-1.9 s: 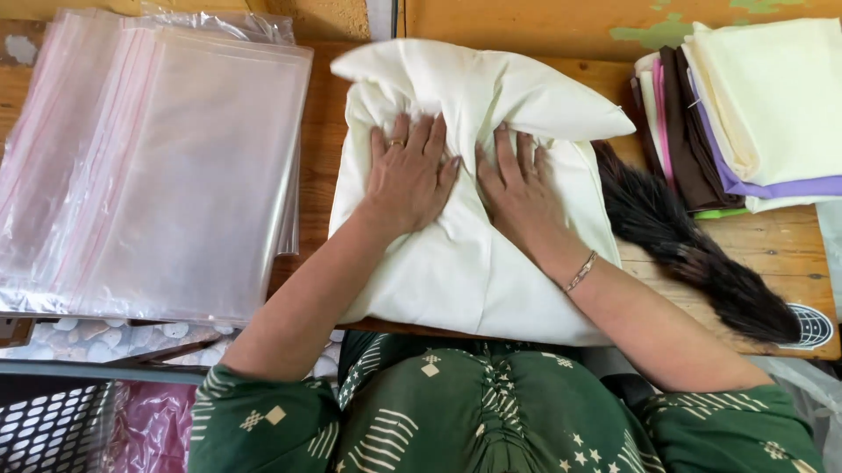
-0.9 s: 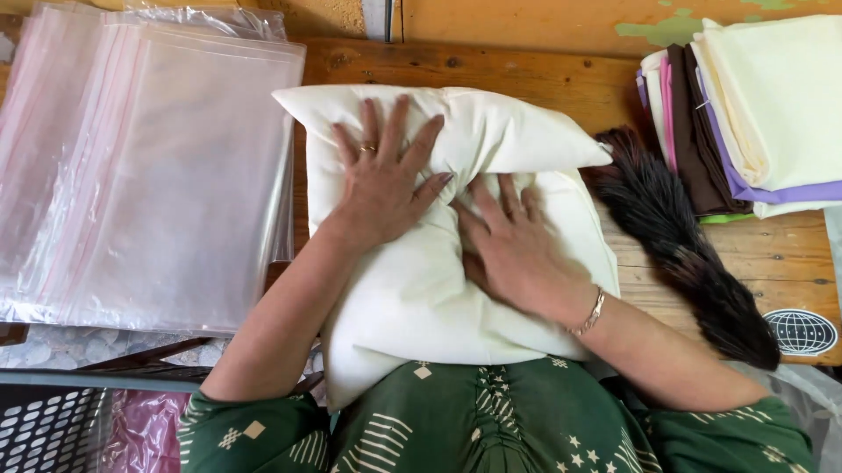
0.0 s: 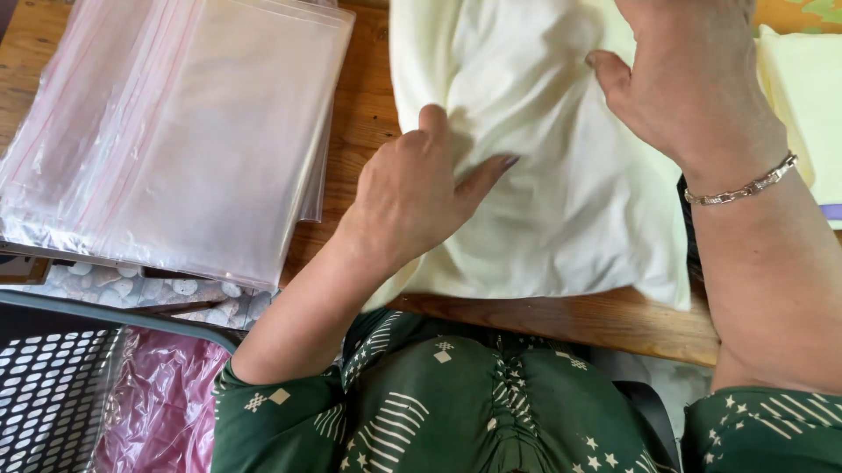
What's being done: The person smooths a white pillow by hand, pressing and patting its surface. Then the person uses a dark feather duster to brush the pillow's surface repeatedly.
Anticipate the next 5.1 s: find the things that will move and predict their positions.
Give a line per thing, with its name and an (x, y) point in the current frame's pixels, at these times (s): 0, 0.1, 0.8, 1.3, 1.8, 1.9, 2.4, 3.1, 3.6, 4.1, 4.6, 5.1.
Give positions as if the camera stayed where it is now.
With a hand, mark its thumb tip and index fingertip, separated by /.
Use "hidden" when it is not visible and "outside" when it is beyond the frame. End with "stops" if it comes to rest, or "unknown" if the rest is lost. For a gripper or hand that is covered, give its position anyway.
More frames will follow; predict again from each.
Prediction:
white pillow: (533, 145) (503, 172) (509, 174) (500, 167) (507, 153) (509, 157) (495, 189) (503, 210) (494, 200) (492, 182) (504, 146) (521, 165)
left hand: (511, 161)/(438, 146) (465, 170)/(410, 146) (459, 172)/(470, 146) (440, 155)/(403, 85) (472, 212)/(467, 185) (446, 206)/(435, 189) (494, 193)/(464, 85) (481, 188)/(456, 102) (494, 161)/(461, 150) (464, 297)/(470, 184) (444, 166)/(405, 177) (494, 246)/(478, 168)
right hand: (596, 60)/(638, 41) (547, 113)/(560, 46) (491, 117)/(530, 73) (593, 206)/(605, 137) (524, 221)/(526, 191) (544, 215)/(550, 191) (545, 205)/(528, 82) (560, 218)/(570, 120) (531, 172)/(526, 159) (567, 308)/(522, 214) (581, 189)/(586, 194) (530, 264)/(525, 208)

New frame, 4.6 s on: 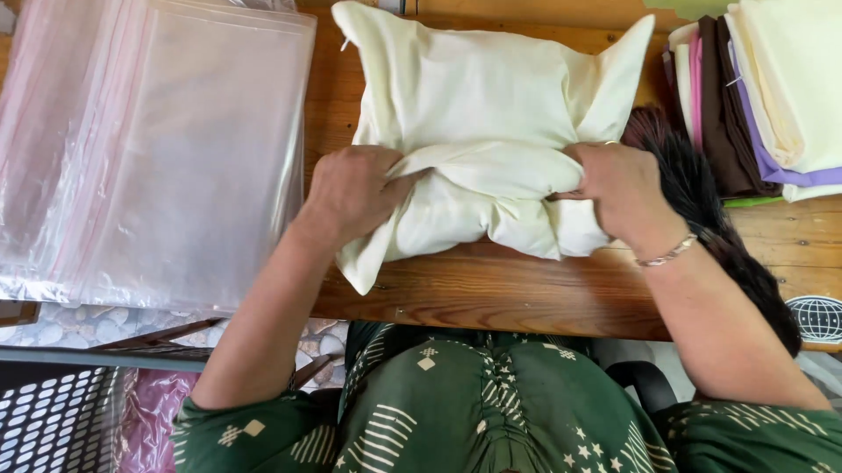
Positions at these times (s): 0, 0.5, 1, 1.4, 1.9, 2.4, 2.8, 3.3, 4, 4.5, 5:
white pillow: (484, 145) (504, 162) (515, 172) (500, 152) (497, 143) (525, 164) (528, 189) (512, 160) (501, 155) (471, 167) (475, 148)
left hand: (425, 174)/(386, 188) (484, 249)/(459, 171) (527, 242)/(510, 200) (522, 159)/(479, 83) (462, 120)/(447, 115) (444, 119)/(423, 100) (448, 252)/(414, 223) (499, 230)/(526, 179) (506, 286)/(510, 223) (475, 304)/(450, 257) (462, 195)/(449, 151)
right hand: (567, 180)/(572, 183) (523, 262)/(512, 205) (645, 201)/(630, 140) (531, 197)/(551, 112) (535, 144)/(545, 129) (501, 271)/(483, 233) (694, 272)/(679, 214) (538, 243)/(536, 185) (558, 278)/(556, 258) (558, 256)/(561, 244) (467, 221)/(455, 200)

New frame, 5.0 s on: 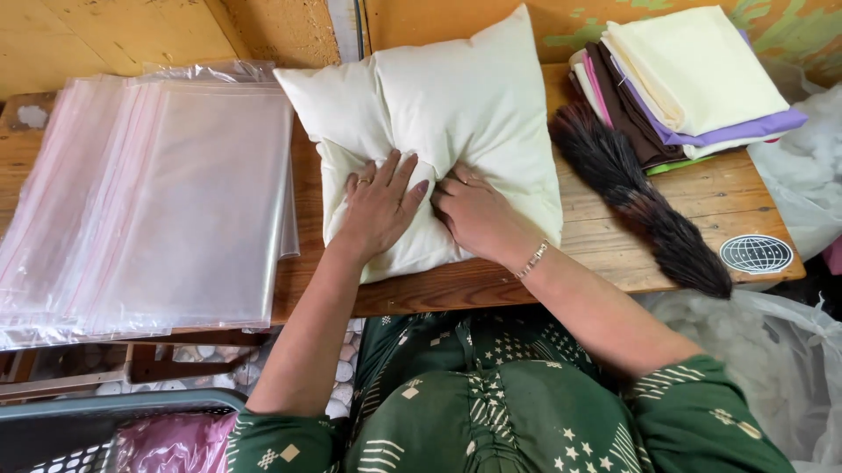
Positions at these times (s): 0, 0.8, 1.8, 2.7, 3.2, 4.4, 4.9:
white pillow: (434, 151) (453, 193) (471, 198) (444, 201) (463, 213) (458, 208) (459, 228)
dark feather duster: (638, 204) (638, 204) (638, 204) (616, 186) (587, 141) stops
left hand: (429, 184)/(414, 159) (443, 258)/(419, 221) (452, 245)/(403, 198) (456, 245)/(416, 174) (427, 241)/(413, 164) (453, 186)/(409, 119) (432, 159)/(416, 155)
right hand: (440, 214)/(427, 200) (513, 193)/(502, 179) (508, 167)/(537, 116) (633, 210)/(619, 178) (590, 137)/(605, 102) (505, 133)/(531, 88) (468, 140)/(469, 123)

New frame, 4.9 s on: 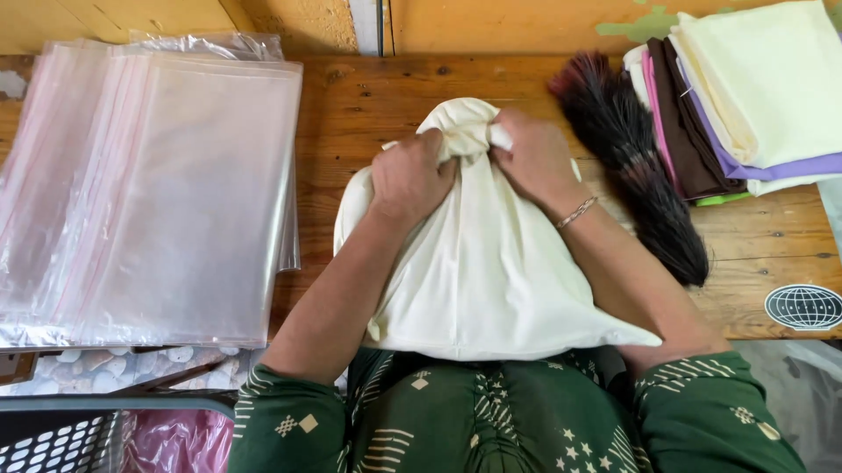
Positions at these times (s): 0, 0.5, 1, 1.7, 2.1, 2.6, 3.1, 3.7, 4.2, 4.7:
white pillow: (474, 243) (465, 209) (490, 210) (456, 253) (450, 242) (451, 243) (451, 247) stops
left hand: (451, 165)/(433, 158) (471, 173)/(432, 124) (401, 150)/(381, 179) (514, 187)/(507, 130) (470, 170)/(462, 139) (493, 182)/(483, 151) (491, 135)/(480, 159) (495, 148)/(497, 128) (504, 155)/(506, 140) (493, 136)/(493, 132)
right hand: (493, 145)/(496, 125) (500, 223)/(484, 196) (566, 273)/(572, 228) (490, 257)/(511, 196) (508, 197)/(518, 185) (514, 174)/(518, 146) (511, 186)/(502, 140) (522, 131)/(517, 120) (498, 161)/(517, 146) (527, 129)/(537, 166)

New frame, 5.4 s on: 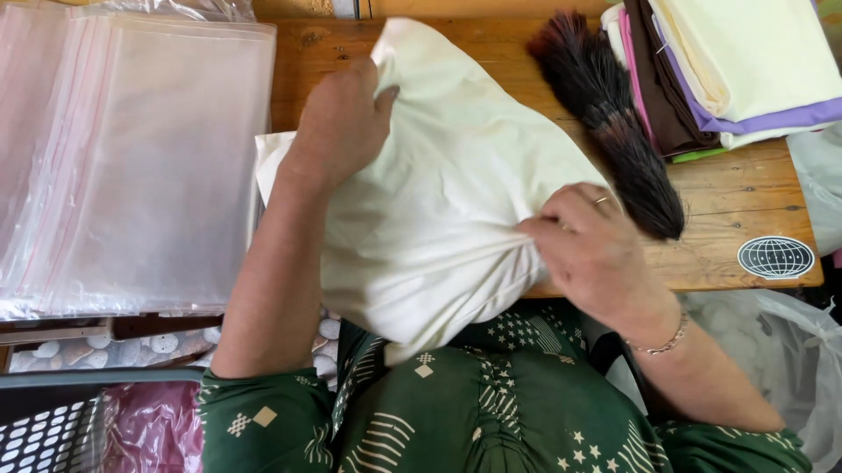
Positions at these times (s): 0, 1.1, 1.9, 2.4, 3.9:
white pillow: (428, 197) (455, 222) (449, 196) (459, 179) (463, 178)
left hand: (391, 89)/(369, 93) (436, 148)/(423, 129) (441, 155)/(429, 135) (495, 175)/(463, 109) (455, 204)/(428, 145)
right hand: (525, 227)/(522, 230) (493, 139)/(494, 121) (465, 224)/(481, 196) (492, 274)/(516, 191) (482, 160)/(508, 99)

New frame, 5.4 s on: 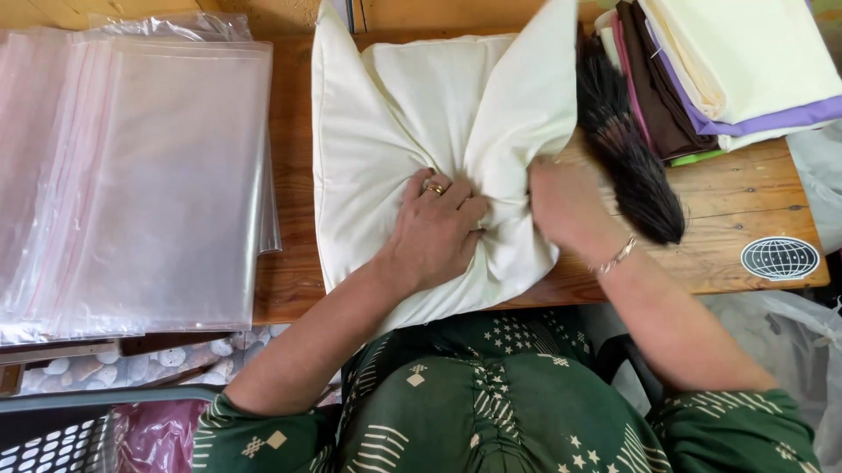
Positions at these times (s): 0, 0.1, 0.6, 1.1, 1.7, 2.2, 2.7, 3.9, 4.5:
white pillow: (437, 171) (427, 170) (415, 158) (440, 161) (452, 167) (447, 181) (429, 204) (438, 187) (433, 185)
left hand: (477, 234)/(481, 211) (452, 223)/(456, 209) (485, 244)/(481, 158) (491, 236)/(493, 228) (516, 250)/(508, 166) (472, 224)/(457, 179) (433, 161)/(398, 88) (383, 67)/(309, 16) (379, 76)/(297, 22)
right hand: (528, 192)/(538, 189) (554, 178)/(571, 169) (493, 199)/(481, 175) (512, 218)/(504, 153) (517, 172)/(513, 109) (544, 195)/(517, 133) (430, 160)/(456, 68) (505, 87)/(551, 24) (506, 117)/(549, 36)

